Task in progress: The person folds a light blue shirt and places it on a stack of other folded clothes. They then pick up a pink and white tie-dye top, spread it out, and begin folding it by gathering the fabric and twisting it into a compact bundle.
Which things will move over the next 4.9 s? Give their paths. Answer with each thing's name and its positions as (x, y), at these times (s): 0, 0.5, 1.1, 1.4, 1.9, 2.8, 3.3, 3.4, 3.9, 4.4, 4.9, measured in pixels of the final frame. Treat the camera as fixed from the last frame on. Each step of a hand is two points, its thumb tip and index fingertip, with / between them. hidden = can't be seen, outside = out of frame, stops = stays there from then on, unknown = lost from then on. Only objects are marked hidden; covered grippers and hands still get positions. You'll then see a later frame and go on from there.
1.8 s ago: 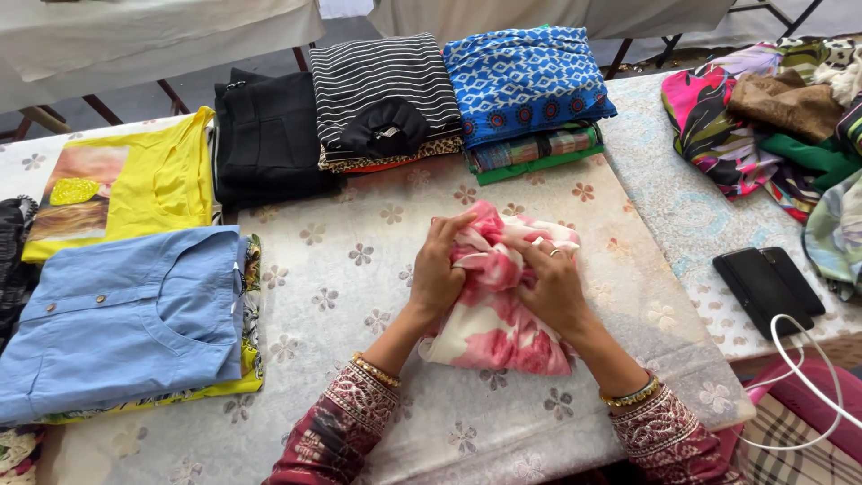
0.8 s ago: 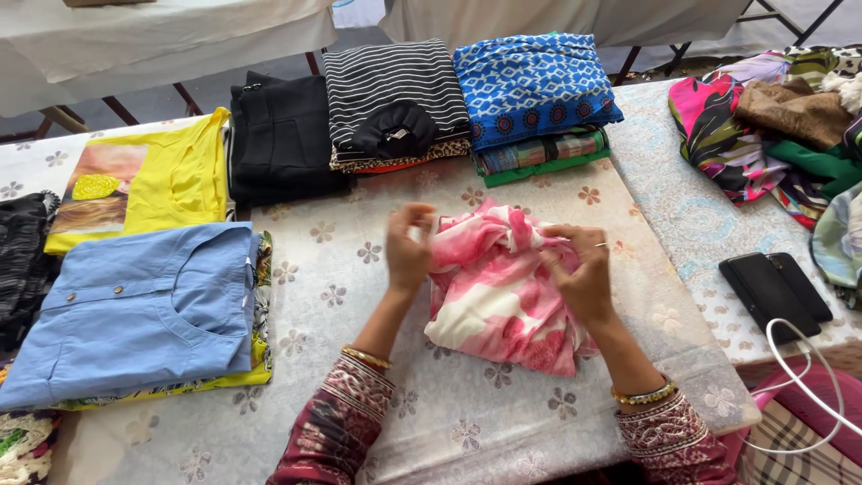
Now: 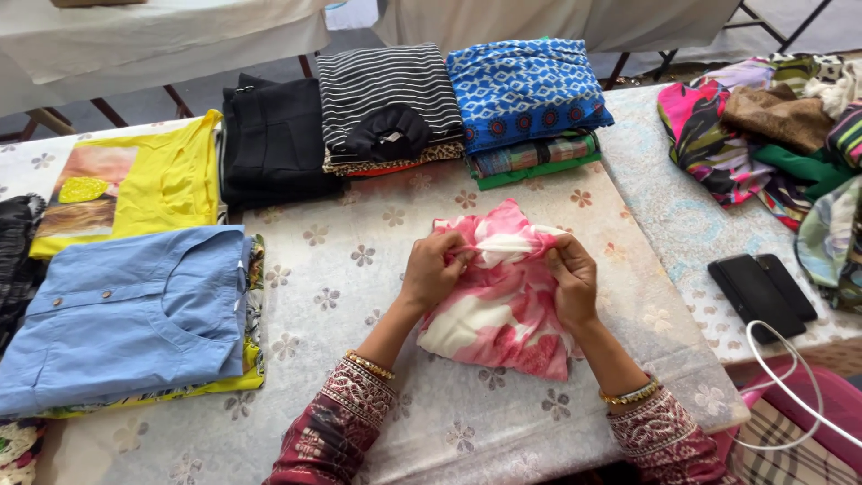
left hand: (473, 251)/(465, 254) (475, 247)/(480, 247) (446, 231)/(458, 231) (439, 229)/(452, 232) (355, 220)/(350, 207) (472, 257)/(488, 229) (462, 222)/(461, 210) (465, 215)/(458, 197) (420, 208)/(421, 204) (350, 210)/(348, 212) (329, 212)/(326, 205)
right hand: (548, 250)/(545, 248) (526, 274)/(533, 234) (513, 367)/(510, 371) (513, 276)/(510, 264) (699, 284)/(707, 273) (574, 264)/(580, 249) (562, 242)/(567, 221) (555, 250)/(560, 229) (615, 242)/(619, 219) (689, 225)/(688, 219) (736, 239)/(752, 235)

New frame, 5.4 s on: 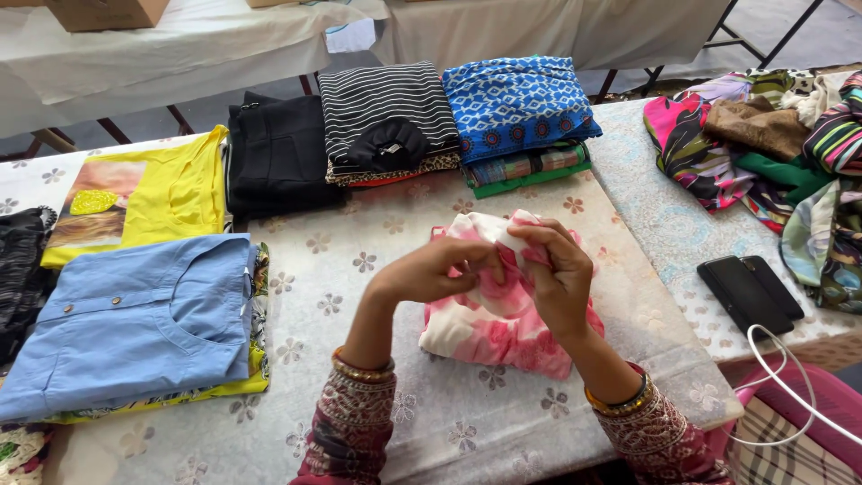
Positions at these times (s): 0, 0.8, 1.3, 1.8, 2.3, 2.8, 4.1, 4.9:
left hand: (475, 282)/(502, 270) (472, 276)/(488, 234) (469, 266)/(479, 247) (514, 297)/(531, 274) (518, 294)/(530, 282) (480, 249)/(489, 227) (519, 292)/(511, 244) (483, 278)/(501, 254)
right hand: (531, 253)/(518, 234) (431, 307)/(420, 270) (517, 273)/(515, 249) (519, 303)/(517, 291) (526, 253)/(544, 225) (544, 253)/(542, 235) (553, 242)/(561, 215) (506, 293)/(500, 286)

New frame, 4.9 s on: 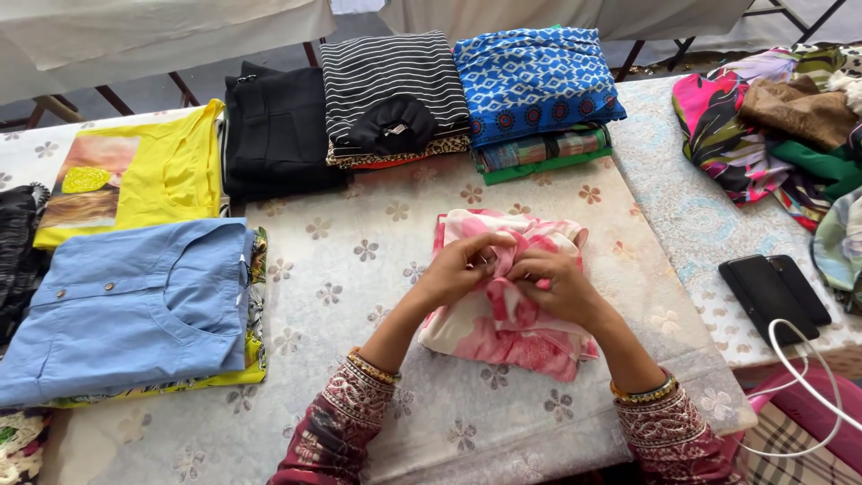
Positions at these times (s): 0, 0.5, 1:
left hand: (491, 271)/(511, 246) (500, 281)/(492, 212) (455, 274)/(483, 240)
right hand: (515, 289)/(509, 282) (496, 315)/(484, 258) (540, 263)/(534, 248)

